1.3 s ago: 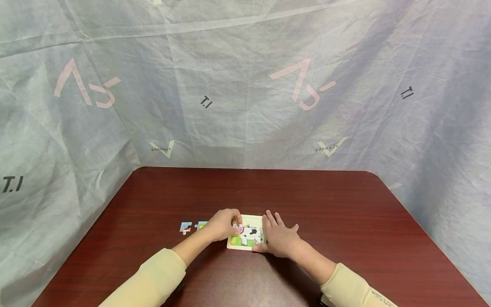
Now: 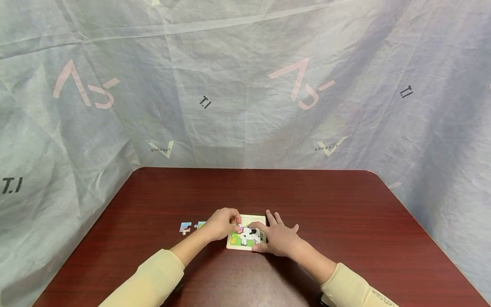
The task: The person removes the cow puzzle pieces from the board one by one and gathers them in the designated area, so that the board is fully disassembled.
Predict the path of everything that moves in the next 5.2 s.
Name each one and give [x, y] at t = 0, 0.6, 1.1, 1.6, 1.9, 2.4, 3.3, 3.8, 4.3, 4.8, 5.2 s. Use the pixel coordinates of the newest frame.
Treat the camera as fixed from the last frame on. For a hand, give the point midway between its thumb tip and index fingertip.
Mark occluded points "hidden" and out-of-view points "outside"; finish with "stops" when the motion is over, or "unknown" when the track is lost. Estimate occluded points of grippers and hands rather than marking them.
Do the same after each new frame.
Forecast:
pink cow-face puzzle piece: [239, 229] [239, 229] [239, 230] [238, 231] [238, 229] [237, 226] [199, 232] [182, 240] [180, 242] stops
left hand: [242, 228] [241, 226] [243, 229] [242, 232] [242, 226] [238, 222] [202, 229] [186, 237] [184, 237] [197, 235] [212, 234]

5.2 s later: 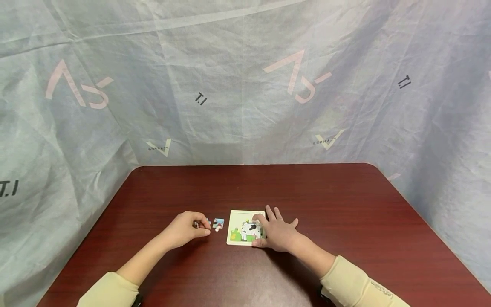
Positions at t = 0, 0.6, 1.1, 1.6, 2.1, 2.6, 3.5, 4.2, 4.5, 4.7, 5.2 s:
white cow-body puzzle piece: [246, 227] [246, 227] [246, 227] [246, 227] [246, 227] [246, 226] [246, 226] [239, 224] [229, 225] [223, 227] [213, 231]
left hand: [212, 231] [236, 228] [246, 228] [250, 226] [250, 226] [250, 226] [248, 220] [239, 215] [229, 217] [224, 219] [213, 223]

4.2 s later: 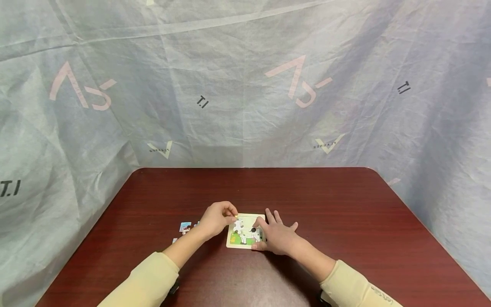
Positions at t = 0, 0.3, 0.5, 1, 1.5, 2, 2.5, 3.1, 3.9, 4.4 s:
white cow-body puzzle piece: [239, 226] [229, 228] [222, 229] [213, 234] [203, 240] [198, 242] stops
left hand: [239, 218] [229, 220] [223, 221] [213, 225] [206, 231] [202, 233] [205, 231] [229, 230] [252, 233] [256, 232]

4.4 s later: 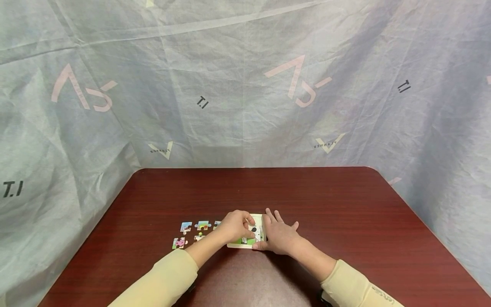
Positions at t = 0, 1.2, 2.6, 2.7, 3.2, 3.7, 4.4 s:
black-spotted cow puzzle piece: [256, 229] [255, 229] [245, 227] [241, 228] [225, 229] [216, 239] [215, 241]
left hand: [257, 232] [256, 227] [243, 224] [240, 223] [223, 226] [215, 235] [217, 237]

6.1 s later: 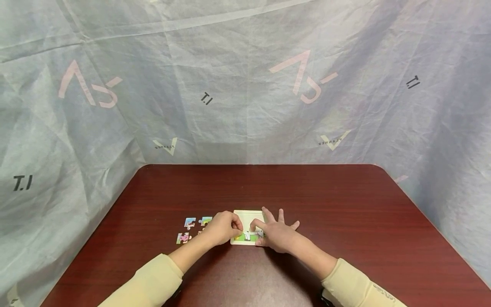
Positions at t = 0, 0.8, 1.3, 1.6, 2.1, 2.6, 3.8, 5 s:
green and yellow corner puzzle piece: [239, 237] [240, 234] [239, 234] [239, 234] [240, 234] [240, 234] [238, 235] [199, 245]
left hand: [244, 234] [245, 238] [245, 238] [245, 238] [246, 237] [246, 237] [243, 229] [201, 238]

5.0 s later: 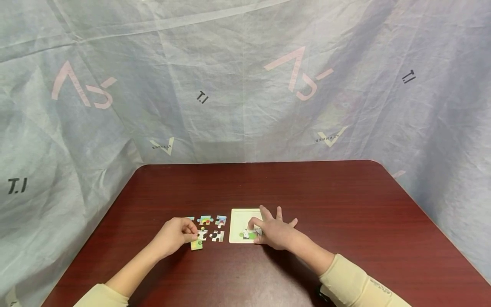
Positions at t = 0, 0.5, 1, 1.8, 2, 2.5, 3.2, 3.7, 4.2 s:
green and yellow corner puzzle piece: [196, 244] [183, 252] [177, 254] stops
left hand: [200, 237] [188, 243] [183, 245] [205, 237] [217, 236] [245, 234] stops

